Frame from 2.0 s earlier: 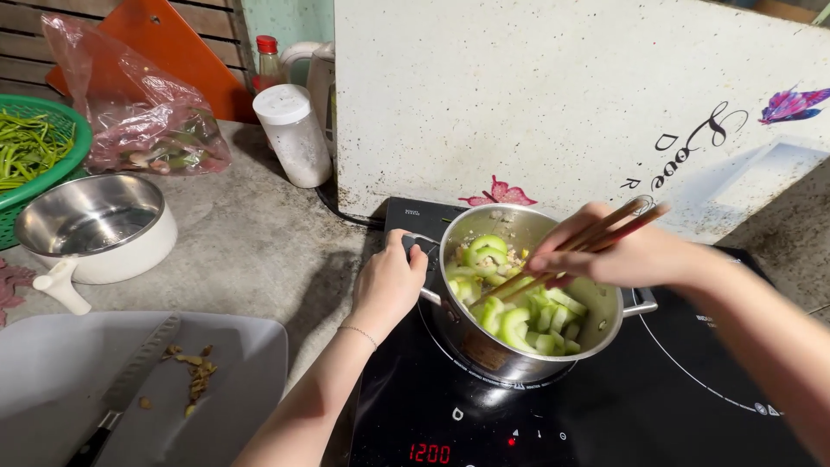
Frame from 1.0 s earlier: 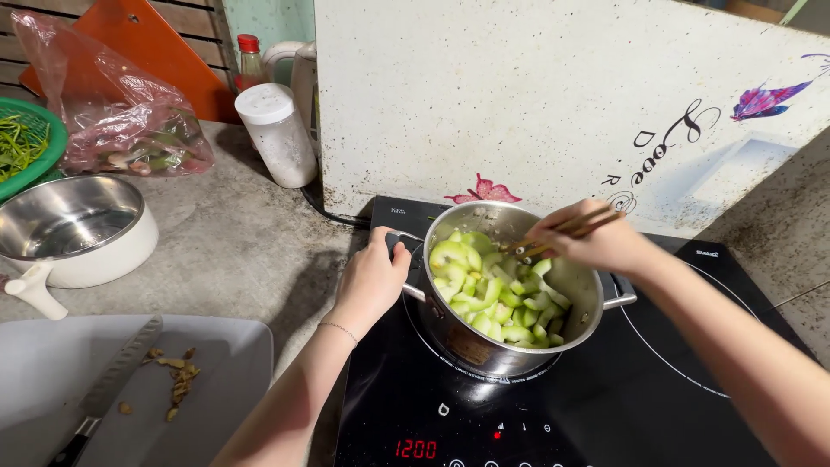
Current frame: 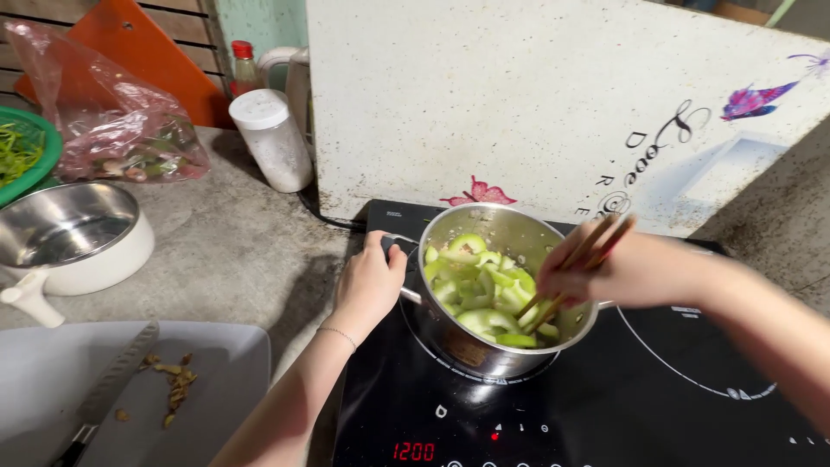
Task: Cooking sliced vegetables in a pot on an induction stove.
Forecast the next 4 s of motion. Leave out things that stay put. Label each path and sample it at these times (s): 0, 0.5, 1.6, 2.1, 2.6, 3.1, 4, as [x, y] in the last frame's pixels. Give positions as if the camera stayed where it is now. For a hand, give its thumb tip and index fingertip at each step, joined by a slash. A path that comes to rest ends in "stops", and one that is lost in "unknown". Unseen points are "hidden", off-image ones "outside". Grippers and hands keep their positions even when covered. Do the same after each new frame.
pair of wooden chopsticks: [573, 275] [353, 267] hidden hidden hidden hidden hidden
plastic jar with white lid: [272, 141] [272, 141] [272, 141] [273, 142] [330, 152] [350, 156] hidden
left hand: [395, 251]/[385, 244] [134, 273]/[158, 259] [144, 156]/[157, 145] [257, 168]/[241, 150] [324, 172]/[301, 142] [334, 184]/[316, 165] [295, 38]/[305, 29]
right hand: [556, 282]/[545, 291] [362, 279]/[353, 290] [250, 134]/[222, 84] [283, 52]/[288, 21] [331, 46]/[347, 14] [283, 17]/outside outside

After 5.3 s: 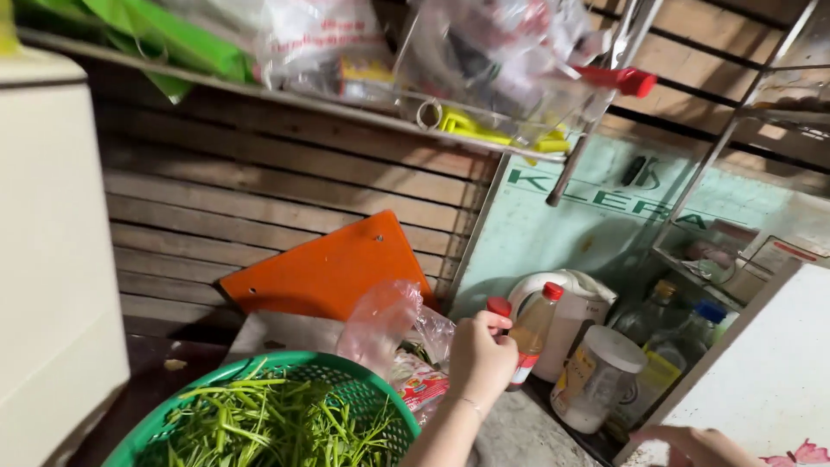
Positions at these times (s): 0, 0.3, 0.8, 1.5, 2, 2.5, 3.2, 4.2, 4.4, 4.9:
right hand: [645, 461]/[636, 429] [593, 431]/[576, 399] [560, 391]/[552, 366] [506, 392]/[482, 347] outside outside outside outside outside [808, 201]/[788, 183]

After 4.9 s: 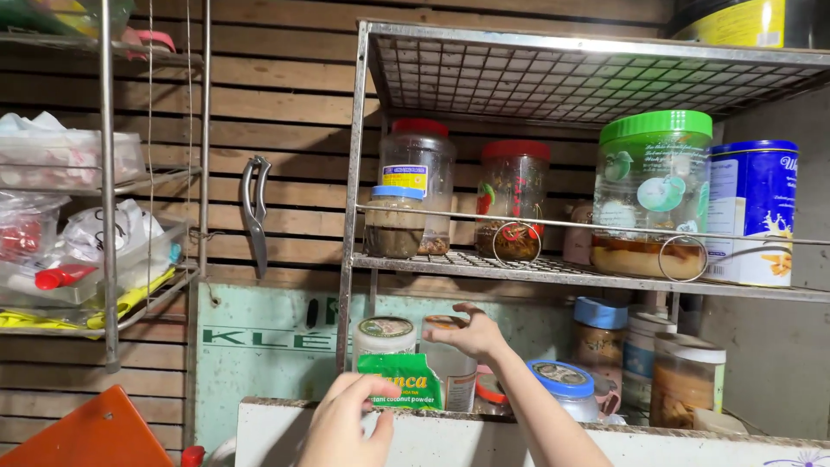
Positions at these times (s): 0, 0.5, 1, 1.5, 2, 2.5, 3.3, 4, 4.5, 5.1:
clear seasoning jar with orange label: [450, 366] [527, 338] [580, 379] outside outside hidden hidden hidden outside outside
jar lid with orange label: [447, 324] [567, 326] [618, 305] [448, 449] hidden hidden hidden outside hidden hidden
left hand: [382, 424]/[395, 400] [429, 408]/[420, 415] outside/[476, 333] outside/[417, 379] outside/[436, 296] unknown
right hand: [431, 339]/[459, 316] [528, 374]/[573, 290] [583, 355]/[628, 243] [379, 464]/[449, 384] [403, 255]/[433, 126] unknown

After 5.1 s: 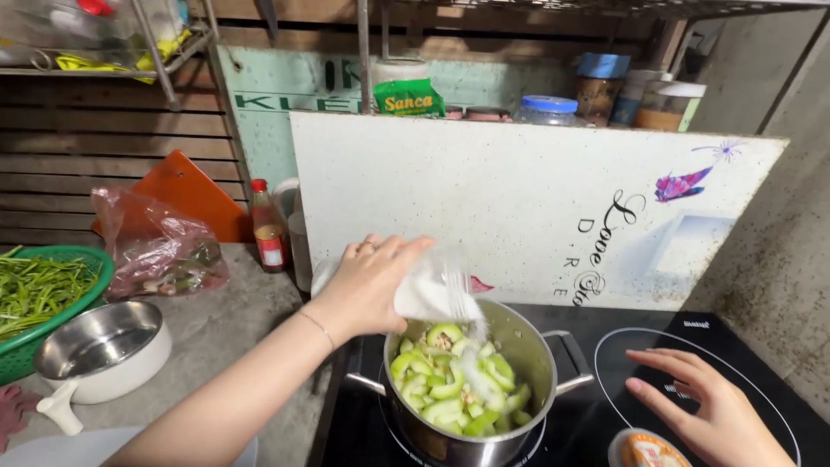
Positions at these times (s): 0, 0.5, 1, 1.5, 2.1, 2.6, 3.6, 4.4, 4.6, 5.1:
pair of wooden chopsticks: hidden [213, 438] [213, 438] [213, 438] [213, 438] [213, 438] [213, 438] [213, 438] [213, 438] outside
clear seasoning jar with orange label: [402, 288] [358, 286] [377, 261] [482, 267] [491, 200] [465, 144] [485, 61] [452, 80] [392, 80] hidden
jar lid with orange label: [648, 453] [648, 453] [641, 454] [547, 191] [535, 118] [529, 92] [510, 41] hidden hidden hidden
left hand: [399, 314]/[428, 229] [363, 320]/[368, 227] [396, 283]/[374, 206] [505, 304]/[492, 203] [509, 250]/[478, 151] [486, 193]/[474, 97] [437, 122]/[429, 120] [297, 139]/[302, 101] [135, 250]/[141, 228] outside
right hand: [631, 385]/[630, 358] [641, 394]/[642, 370] outside/[626, 426] [531, 214]/[515, 151] [503, 150]/[522, 107] [530, 90]/[557, 140] [489, 96]/[521, 21] [462, 75]/[471, 45] [349, 175]/[347, 160] outside

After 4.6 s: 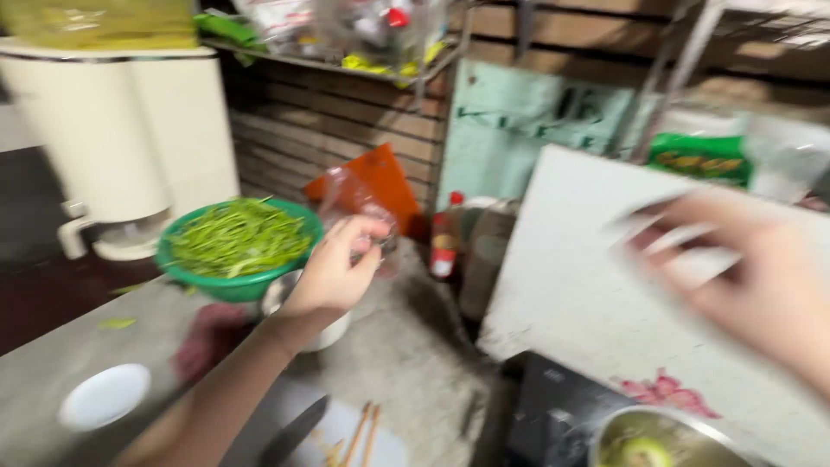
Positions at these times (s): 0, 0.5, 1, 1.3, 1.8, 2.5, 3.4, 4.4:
pair of wooden chopsticks: [362, 441] outside [568, 425] outside outside outside outside outside
left hand: [376, 256]/[386, 237] outside/[292, 465] [356, 398]/[368, 379] [515, 427]/[501, 409] [553, 422]/[547, 413] [556, 427]/[549, 416] [552, 423]/[548, 409] [549, 418]/[546, 406]
right hand: [641, 258]/[643, 239] outside [564, 464]/[559, 441] outside outside outside outside outside

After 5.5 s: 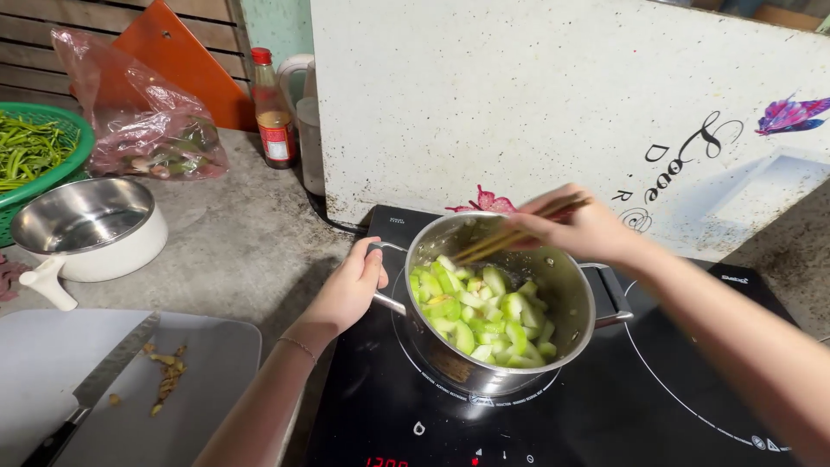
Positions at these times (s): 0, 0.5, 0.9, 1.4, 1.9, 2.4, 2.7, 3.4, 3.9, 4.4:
pair of wooden chopsticks: [519, 231] [576, 264] [552, 264] [622, 292] [457, 250] [595, 265] [516, 267] [474, 229] [632, 250] [506, 242]
right hand: [516, 227]/[507, 229] [557, 279]/[533, 285] [547, 268]/[530, 265] [606, 291]/[591, 296] [449, 245]/[444, 246] [583, 255]/[579, 252] [508, 266]/[502, 274] [461, 220]/[458, 233] [571, 274]/[559, 280] [506, 241]/[509, 238]

